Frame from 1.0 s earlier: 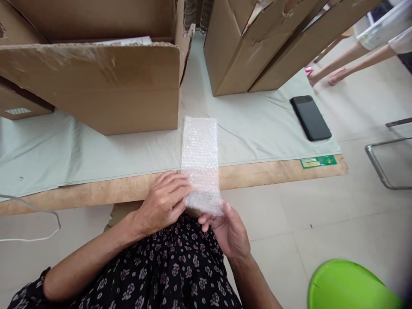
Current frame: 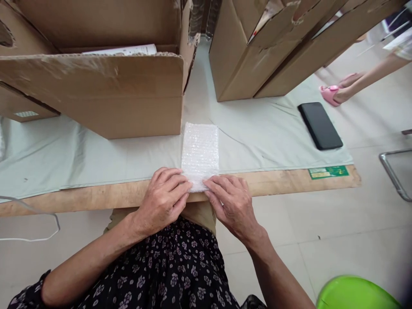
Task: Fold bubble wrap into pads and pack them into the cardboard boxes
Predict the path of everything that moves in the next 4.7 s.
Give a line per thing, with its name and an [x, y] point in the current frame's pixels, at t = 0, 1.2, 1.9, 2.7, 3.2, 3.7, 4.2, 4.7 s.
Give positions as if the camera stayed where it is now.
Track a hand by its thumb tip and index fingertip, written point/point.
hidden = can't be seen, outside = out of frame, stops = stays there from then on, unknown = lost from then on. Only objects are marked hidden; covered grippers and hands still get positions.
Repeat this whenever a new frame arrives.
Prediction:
bubble wrap sheet: [200, 158] [204, 154] [193, 189] outside [160, 40] hidden hidden hidden
cardboard box with white carton: [109, 70] [109, 70] [109, 70] [109, 70] [109, 70] [109, 70] [109, 70] [153, 107]
left hand: [185, 191]/[194, 187] [186, 167]/[183, 151] [194, 197]/[198, 172] [154, 160]/[160, 145] [158, 164]/[168, 156] [158, 163]/[168, 158] [82, 139]/[72, 123] [113, 138]/[102, 114]
right hand: [208, 186]/[203, 182] [214, 171]/[209, 162] [200, 193]/[201, 174] unknown

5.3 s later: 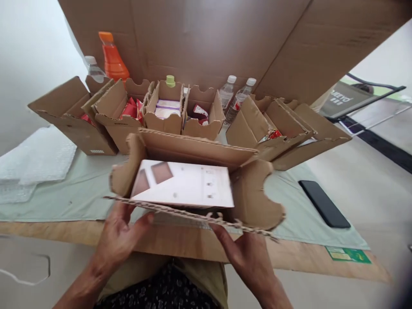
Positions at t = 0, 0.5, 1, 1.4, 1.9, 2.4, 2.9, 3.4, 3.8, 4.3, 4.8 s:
cardboard box with white carton: [193, 191] [165, 183] [251, 212] [269, 182] [256, 172] [251, 157] [245, 145] [241, 137] [239, 133] [238, 126] [238, 126]
cardboard box with dark red pouch: [202, 115] [202, 115] [202, 115] [202, 115] [202, 115] [202, 115] [202, 115] [202, 115] [202, 115] [200, 121] [223, 184]
left hand: [156, 203]/[148, 178] [143, 202]/[132, 178] [194, 205]/[184, 178] [195, 206]/[196, 186] [196, 210]/[201, 193] [197, 212]/[203, 199] [196, 212]/[204, 202] [196, 211]/[204, 202] [195, 211]/[204, 202] [193, 204]/[200, 197] [167, 207]/[151, 183]
right hand: [214, 215]/[214, 200] [201, 230]/[220, 170] [260, 247]/[271, 234] [249, 209]/[302, 203] [237, 210]/[294, 206] [230, 186]/[285, 178] [234, 185]/[250, 170] [230, 174]/[238, 156] [233, 170]/[237, 154] [212, 130]/[211, 124] [268, 218]/[265, 211]

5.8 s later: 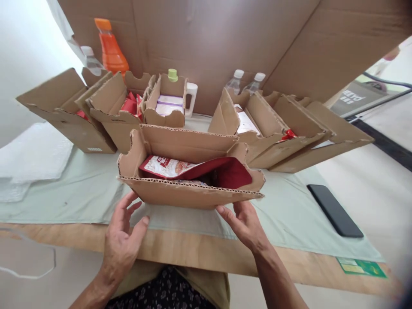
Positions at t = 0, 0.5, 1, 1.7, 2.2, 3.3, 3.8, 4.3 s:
cardboard box with dark red pouch: [190, 172] [192, 167] [189, 155] [205, 152] [185, 151] stops
bubble wrap sheet: hidden hidden hidden hidden [22, 161] [213, 213] [210, 220] [210, 220]
left hand: [145, 212]/[135, 191] [152, 202]/[142, 184] [154, 194]/[143, 173] [115, 184]/[112, 166] [41, 170]/[47, 169] [152, 203]/[154, 190] [153, 181]/[149, 171] [148, 188]/[144, 188]
right hand: [218, 203]/[217, 193] [211, 200]/[212, 199] [207, 191]/[210, 189] [213, 189]/[216, 182] [210, 188]/[216, 185] [243, 211]/[248, 196] [243, 212]/[251, 201] [243, 213]/[249, 205]

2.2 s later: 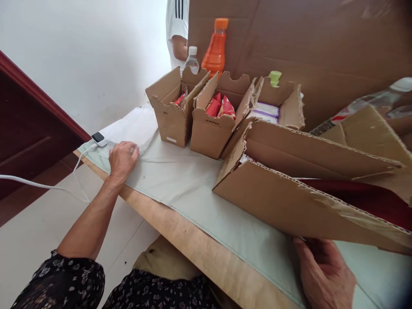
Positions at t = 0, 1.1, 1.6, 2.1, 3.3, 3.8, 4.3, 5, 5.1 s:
bubble wrap sheet: [126, 137] [287, 270] [271, 271] [271, 271] [265, 257] outside outside outside outside
left hand: [138, 149]/[140, 149] [226, 224]/[229, 210] [224, 196]/[220, 183] [212, 199]/[208, 197] [251, 279]/[265, 275] outside outside outside outside
right hand: [294, 237]/[299, 234] [361, 308]/[370, 287] [344, 299]/[359, 289] [342, 300]/[353, 293] [338, 298]/[334, 278] outside outside outside outside

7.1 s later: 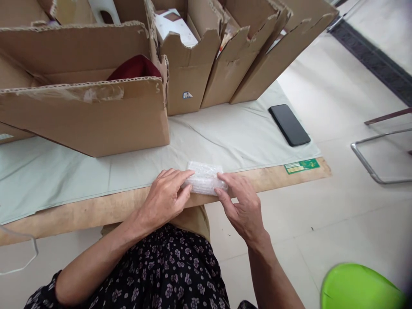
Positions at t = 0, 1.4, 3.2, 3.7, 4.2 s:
cardboard box with dark red pouch: [91, 90] [91, 90] hidden [116, 111] [110, 98]
bubble wrap sheet: [206, 179] [195, 201] [132, 118] [119, 131] [73, 176]
left hand: [188, 183]/[196, 175] [187, 205]/[195, 202] unknown
right hand: [220, 189]/[216, 176] [191, 195]/[188, 191] [145, 102]/[141, 109] unknown

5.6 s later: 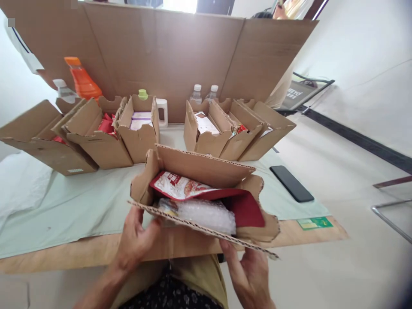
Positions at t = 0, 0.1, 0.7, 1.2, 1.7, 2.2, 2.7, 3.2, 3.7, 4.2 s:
cardboard box with dark red pouch: [201, 202] [188, 197] [187, 191] [189, 165] [179, 142] [179, 134] [178, 131] [176, 127] stops
cardboard box with purple-white tissue packs: [139, 129] [139, 129] [139, 129] [139, 129] [139, 129] [139, 129] [139, 129] [139, 129] [135, 145] [184, 189]
left hand: [160, 212]/[155, 197] [153, 193]/[152, 179] unknown
right hand: [224, 240]/[223, 228] [209, 251]/[216, 225] [203, 223]/[202, 200] [194, 207]/[199, 188] [195, 181]/[197, 169] [182, 179]/[181, 163] [183, 178]/[182, 165] [153, 150]/[149, 128] [149, 164]/[144, 167] [227, 223]/[234, 194]

